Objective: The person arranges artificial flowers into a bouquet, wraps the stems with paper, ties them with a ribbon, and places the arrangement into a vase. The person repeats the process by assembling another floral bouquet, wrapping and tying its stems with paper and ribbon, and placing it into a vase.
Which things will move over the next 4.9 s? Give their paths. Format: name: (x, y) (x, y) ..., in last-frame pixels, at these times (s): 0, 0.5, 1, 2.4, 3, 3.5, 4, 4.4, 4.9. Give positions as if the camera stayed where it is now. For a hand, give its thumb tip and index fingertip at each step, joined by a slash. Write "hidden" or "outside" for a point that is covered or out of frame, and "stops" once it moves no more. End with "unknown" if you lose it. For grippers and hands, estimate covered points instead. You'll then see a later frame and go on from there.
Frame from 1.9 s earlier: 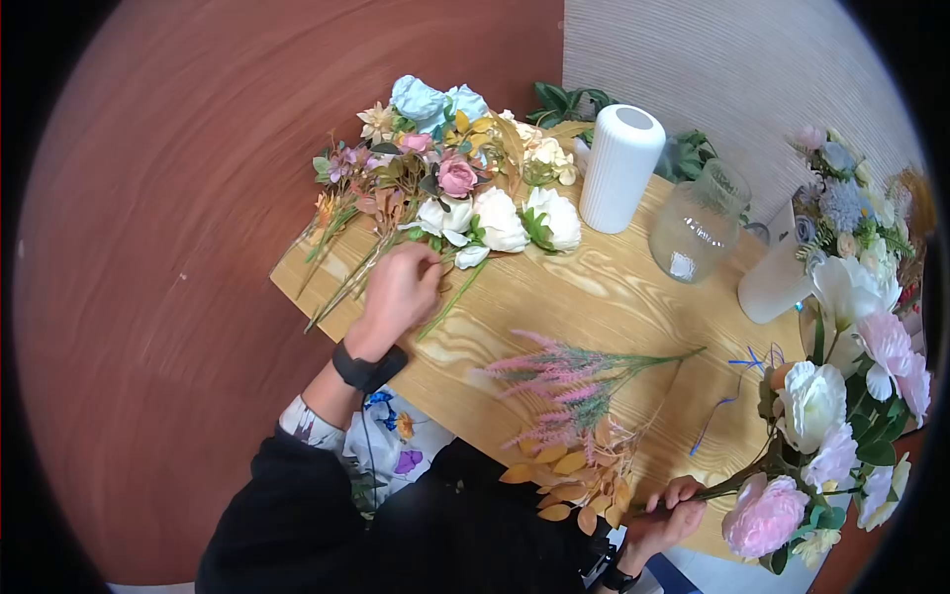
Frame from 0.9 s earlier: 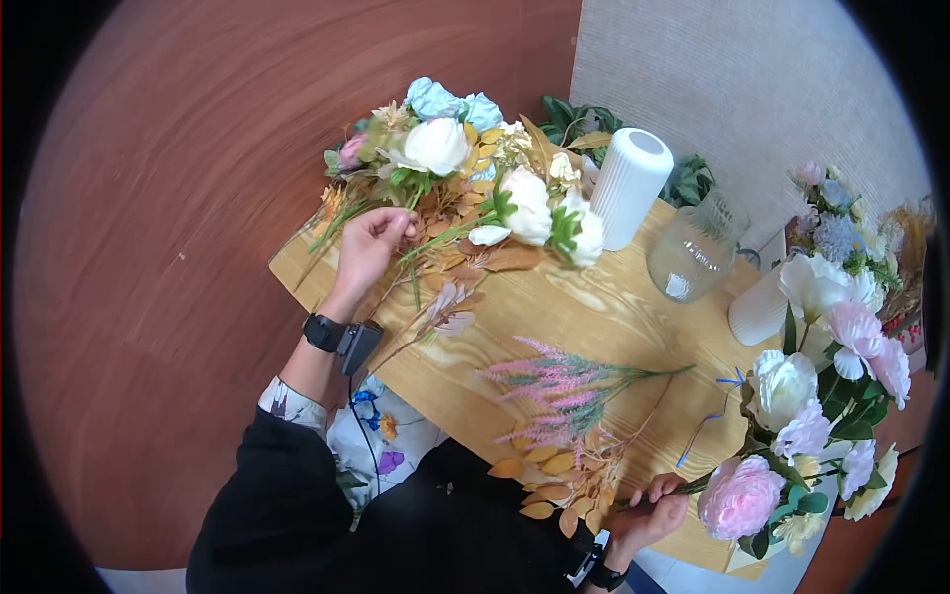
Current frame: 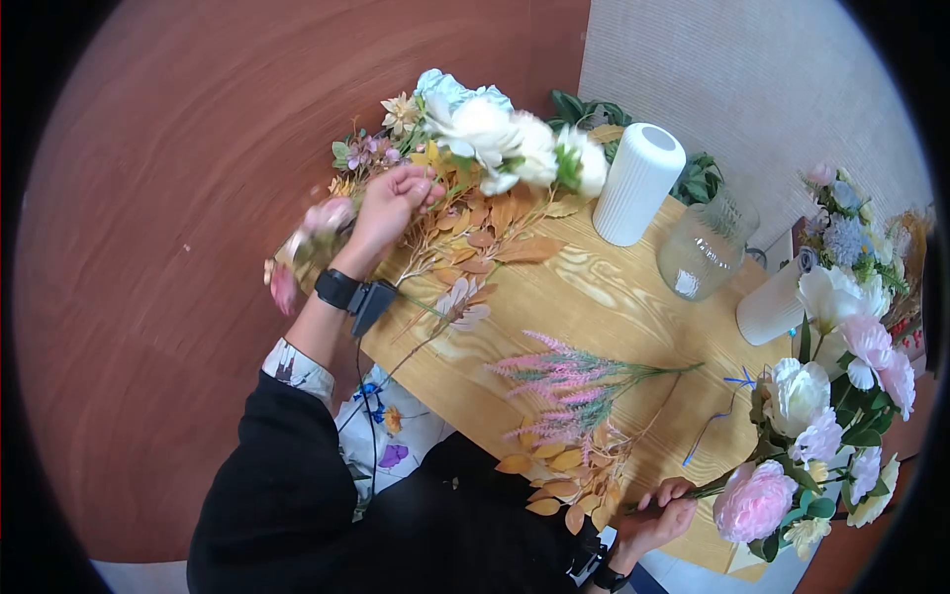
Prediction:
mixed pink, white and peach bouquet: (813, 416) (812, 402) (813, 405) (820, 422) (816, 401) (817, 411) (822, 424) (814, 444) (818, 467)
cream peony stem with three blooms: (512, 151) (502, 202) (512, 202) stops
dusty pink rose bunch: (307, 252) (301, 299) (295, 244) (351, 224) (351, 224) (343, 211) (323, 145) (288, 157) (425, 155)
small pinkish-brown leaf sprig: (462, 306) (462, 306) (462, 306) (564, 221) (568, 279) stops
left hand: (426, 179)/(435, 173) (357, 318)/(364, 303) (325, 289)/(341, 279) (480, 289)/(492, 278) (406, 269)/(395, 306) (391, 250)/(389, 270) (351, 231)/(360, 216) (298, 251)/(309, 232) (422, 267)/(414, 250)
right hand: (693, 497)/(676, 493) (695, 491)/(678, 490) (695, 495)/(677, 494) (701, 498)/(683, 497) (699, 491)/(680, 490) (698, 498)/(678, 498) (698, 498)/(684, 496) (704, 502)/(683, 500) (703, 516)/(687, 517)

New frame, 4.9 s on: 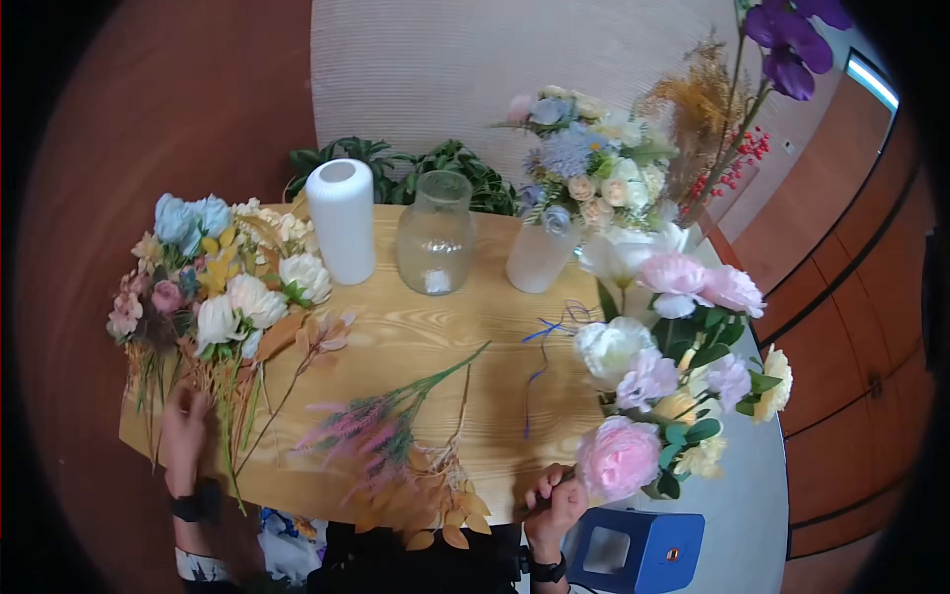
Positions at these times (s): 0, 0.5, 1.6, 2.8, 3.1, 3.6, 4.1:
mixed pink, white and peach bouquet: (668, 364) (635, 346) (642, 361) (629, 390) (671, 407) (626, 321) (631, 312)
cream peony stem with three blooms: (255, 303) (246, 297) (550, 238) (471, 353) (527, 370) (622, 323) (659, 251)
left hand: (203, 396)/(193, 383) (191, 403)/(196, 408) (496, 458)/(506, 436) (547, 481)/(543, 444) (564, 494)/(560, 453) (555, 480)/(545, 437) (558, 455)/(552, 418)
right hand: (568, 475)/(555, 482) (558, 472)/(543, 475) (492, 462)/(511, 428) (543, 488)/(555, 465) (537, 488)/(547, 466) (518, 467)/(529, 446) (522, 461)/(527, 439)

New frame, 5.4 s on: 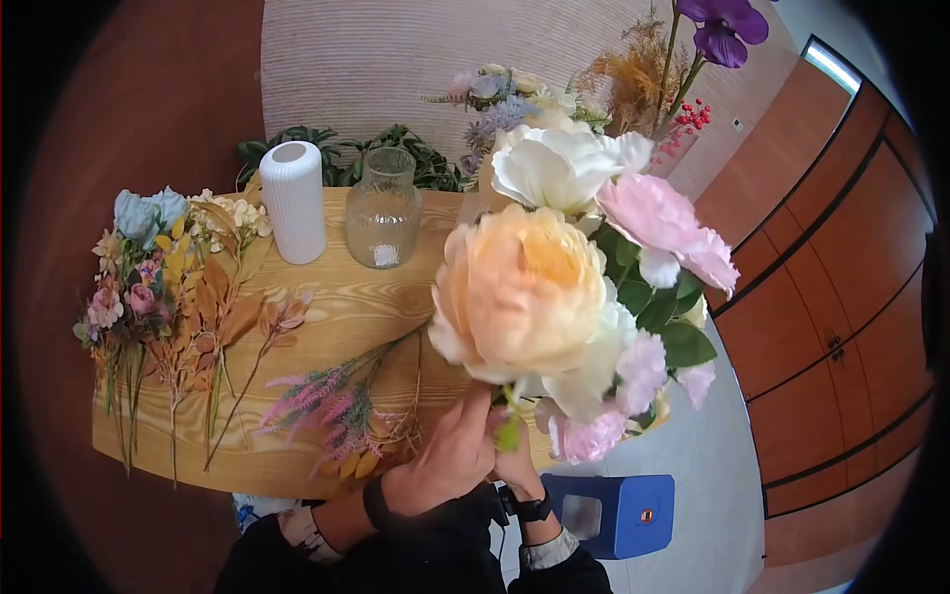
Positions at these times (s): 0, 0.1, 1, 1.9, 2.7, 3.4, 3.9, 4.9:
mixed pink, white and peach bouquet: (616, 282) (625, 279) (613, 337) (521, 363) (429, 324) (410, 307) stops
cream peony stem with three blooms: (534, 275) (545, 306) (443, 324) (454, 245) (551, 218) (539, 230) (548, 223) (562, 236)
left hand: (494, 422)/(504, 391) (502, 436)/(515, 407) (500, 442)/(514, 415) (510, 410)/(515, 384) (416, 421)/(420, 399) (534, 342)/(534, 324) (534, 338)/(531, 324) (542, 340)/(542, 325)
right hand: (476, 425)/(472, 410) (484, 429)/(483, 415) (453, 413)/(466, 386) (515, 492)/(512, 466) (464, 457)/(460, 433) (436, 457)/(433, 415) (442, 445)/(444, 414) (431, 452)/(426, 424)

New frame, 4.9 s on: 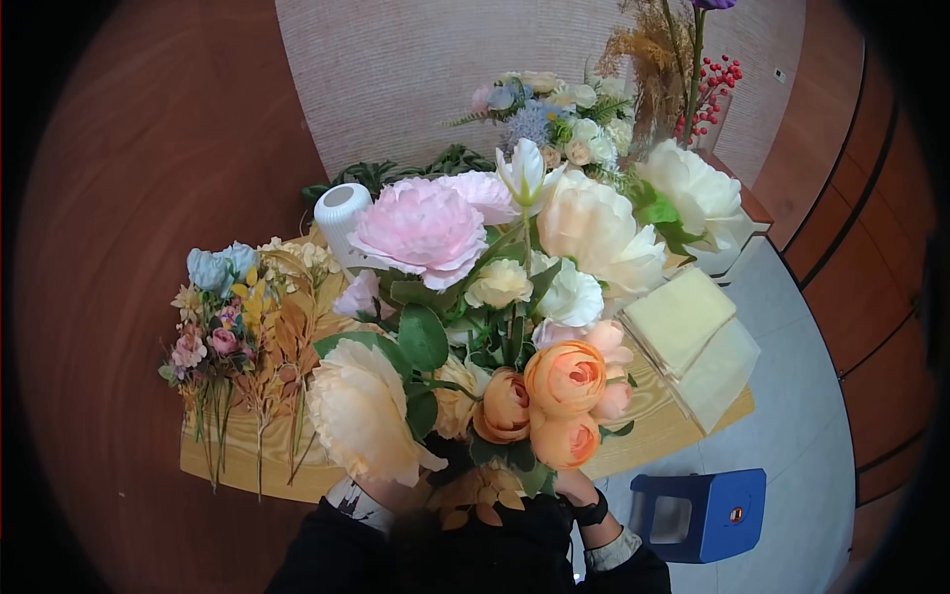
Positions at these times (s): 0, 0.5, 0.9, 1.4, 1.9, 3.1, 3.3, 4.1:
mixed pink, white and peach bouquet: (475, 327) (514, 297) (523, 341) (512, 349) (513, 359) (508, 238) (491, 234) (556, 261)
cream peony stem with three blooms: (609, 230) (621, 191) (666, 257) (692, 304) (711, 361) (668, 149) (638, 134) (697, 196)
left hand: (600, 340)/(600, 325) (572, 383)/(577, 367) (543, 451)/(553, 434) (489, 495)/(501, 480) (451, 510)/(468, 498) (539, 426)/(548, 428) (552, 416)/(569, 415) (326, 361)/(325, 362)
right hand: (501, 459)/(496, 432) (514, 427)/(515, 415) (519, 467)/(521, 439) (523, 470)/(525, 447) (529, 466)/(532, 446) (540, 459)/(521, 467) (537, 446)/(520, 458) (542, 413)/(533, 406)

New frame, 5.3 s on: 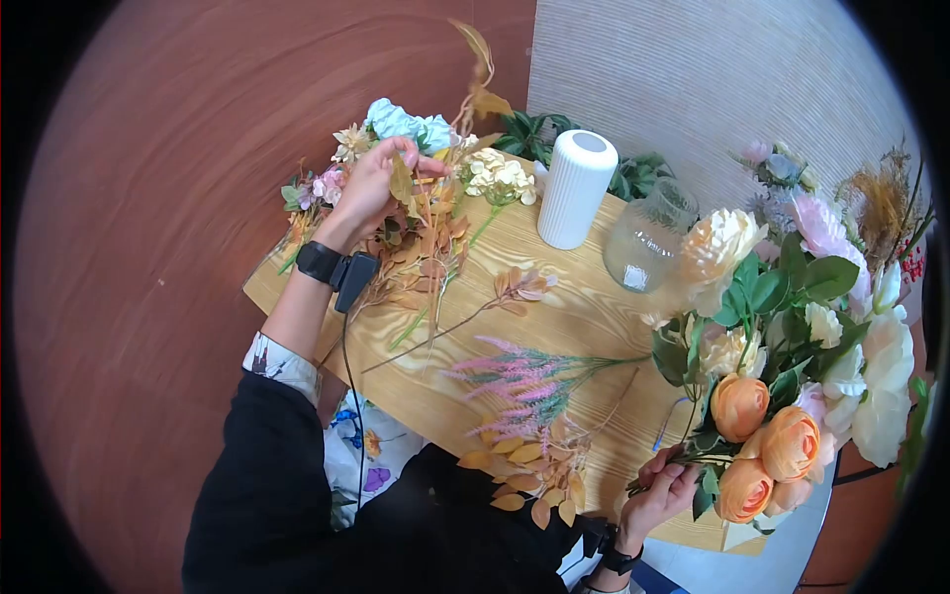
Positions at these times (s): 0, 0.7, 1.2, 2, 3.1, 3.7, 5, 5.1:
mixed pink, white and peach bouquet: (779, 356) (772, 356) (742, 348) (781, 369) (762, 421) (756, 408) (736, 377) (740, 371)
cream peony stem with three blooms: (883, 386) (887, 391) (838, 392) (853, 425) (829, 468) (841, 442) (845, 382) (850, 384)
tall branch with long ochre leaves: (450, 148) (461, 207) (726, 166) (774, 292) hidden (881, 270) (859, 264) (856, 262)
left hand: (417, 154)/(419, 162) (439, 272)/(428, 278) (655, 388)/(661, 366) (697, 449)/(694, 445) (881, 354)/(877, 351) (803, 397)/(800, 383) (762, 360)/(771, 353) (771, 364)/(778, 359)
right hand: (678, 459)/(671, 448) (672, 464)/(665, 458) (636, 457)/(658, 434) (666, 440)/(684, 420) (681, 441)/(676, 427) (693, 428)/(691, 413) (668, 448)/(680, 423) (664, 444)/(678, 424)

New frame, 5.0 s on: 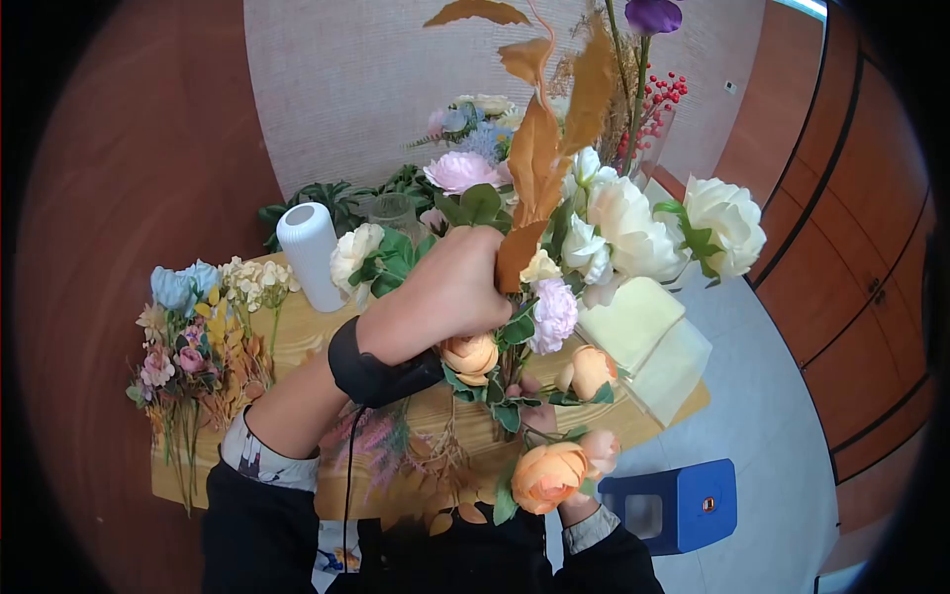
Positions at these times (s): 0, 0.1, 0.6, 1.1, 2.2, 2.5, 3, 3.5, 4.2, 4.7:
mixed pink, white and peach bouquet: (534, 304) (533, 298) (537, 313) (533, 318) (520, 299) (512, 314) (505, 309) (521, 297) hidden hidden
cream peony stem with three blooms: (646, 230) (651, 227) (662, 236) (664, 246) (673, 271) (676, 308) (615, 258) (628, 238) hidden hidden
tall branch with long ochre leaves: (545, 141) (537, 143) (578, 181) (600, 207) (581, 176) (642, 199) (555, 133) (593, 138) hidden hidden
left hand: (496, 289)/(502, 277) (505, 287)/(510, 278) (505, 316)/(518, 295) (537, 312)/(528, 287) (496, 431)/(493, 404) (482, 442)/(481, 417) (494, 422)/(495, 400) (499, 406)/(503, 386) unknown
right hand: (519, 399)/(516, 373) (513, 399)/(513, 376) (504, 403)/(501, 376) (507, 388)/(493, 376) (491, 428)/(490, 411) (486, 434)/(484, 416) (480, 438)/(476, 416) unknown

